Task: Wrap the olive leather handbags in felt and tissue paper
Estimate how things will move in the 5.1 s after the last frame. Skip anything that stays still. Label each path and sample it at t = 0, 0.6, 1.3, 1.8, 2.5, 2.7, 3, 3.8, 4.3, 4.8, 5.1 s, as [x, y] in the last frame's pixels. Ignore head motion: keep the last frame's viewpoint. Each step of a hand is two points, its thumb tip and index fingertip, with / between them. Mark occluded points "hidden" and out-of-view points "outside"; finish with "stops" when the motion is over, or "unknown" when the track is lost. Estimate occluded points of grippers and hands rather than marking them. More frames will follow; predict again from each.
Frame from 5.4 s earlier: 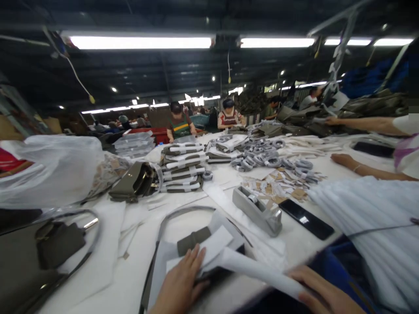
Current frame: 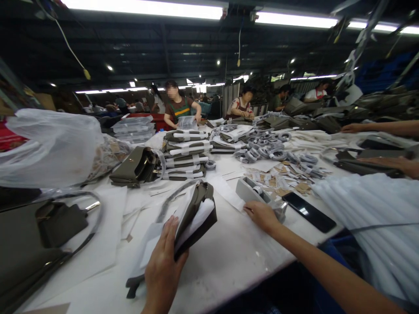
olive leather handbag with white padding: [178, 229] [178, 227] [190, 231] [193, 236] [192, 242] stops
rolled white felt sheet: [198, 220] [199, 218] [218, 228] hidden hidden hidden hidden hidden hidden hidden hidden
translucent tissue paper strip: [230, 195] [219, 238] [232, 253] [234, 278] [230, 267] [225, 266] [227, 269] [228, 260] [225, 255] [228, 245] [233, 258]
left hand: [177, 245]/[174, 218] [174, 250]/[177, 218] [186, 250]/[200, 223] [201, 249]/[211, 233] [207, 260]/[211, 240] [203, 258]/[211, 240] [206, 258]/[210, 240] [196, 258]/[211, 237] [196, 259]/[211, 238] [198, 258]/[211, 237] [201, 258]/[209, 238]
right hand: [246, 208]/[244, 211] [221, 239]/[220, 237] [216, 247]/[206, 238] [229, 239]/[217, 225] [198, 205]/[201, 203] [196, 205]/[198, 199] [200, 203]/[203, 202] [219, 207]/[209, 209] [203, 181]/[201, 185] [231, 221]/[215, 218] [238, 252]/[221, 245]

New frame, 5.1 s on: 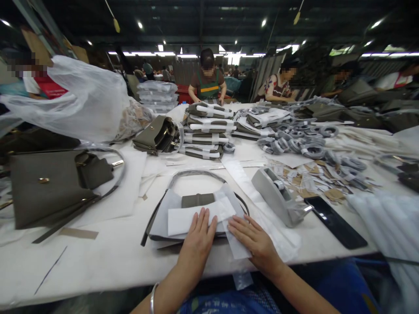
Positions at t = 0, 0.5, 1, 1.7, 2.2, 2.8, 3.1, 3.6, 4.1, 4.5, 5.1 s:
translucent tissue paper strip: [237, 242] [238, 247] [238, 254] [232, 240] [238, 247] [240, 253] [241, 258] [244, 262] [238, 252] [242, 259] [241, 257]
left hand: [205, 233]/[216, 217] [219, 234]/[223, 218] [222, 234]/[231, 223] [225, 234]/[230, 222] [221, 235]/[230, 223] [222, 235]/[230, 223] [221, 233]/[229, 223] [221, 234]/[229, 224] [222, 233]/[228, 222] [224, 236]/[230, 222] [224, 232]/[230, 222]
right hand: [244, 239]/[228, 228] [245, 244]/[229, 230] [244, 249]/[232, 242] [214, 200]/[212, 199] [256, 278]/[248, 248] [253, 281]/[240, 275] [262, 304]/[247, 293] [270, 280]/[261, 256] [244, 247]/[235, 243] [238, 243]/[230, 238] [265, 267]/[245, 256]

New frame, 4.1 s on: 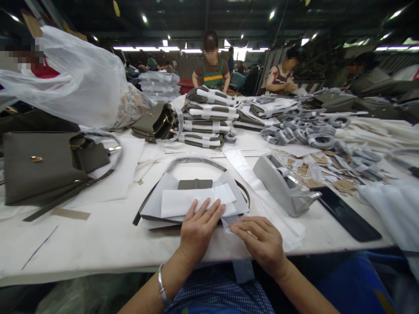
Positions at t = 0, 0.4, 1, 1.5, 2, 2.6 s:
translucent tissue paper strip: [235, 237] [239, 244] [238, 243] [238, 249] [240, 250] [227, 205]
right hand: [241, 231]/[231, 227] [235, 228]/[227, 223] [264, 255]/[243, 241] [246, 266]/[231, 256] [255, 257]/[235, 251] [219, 194]/[218, 193]

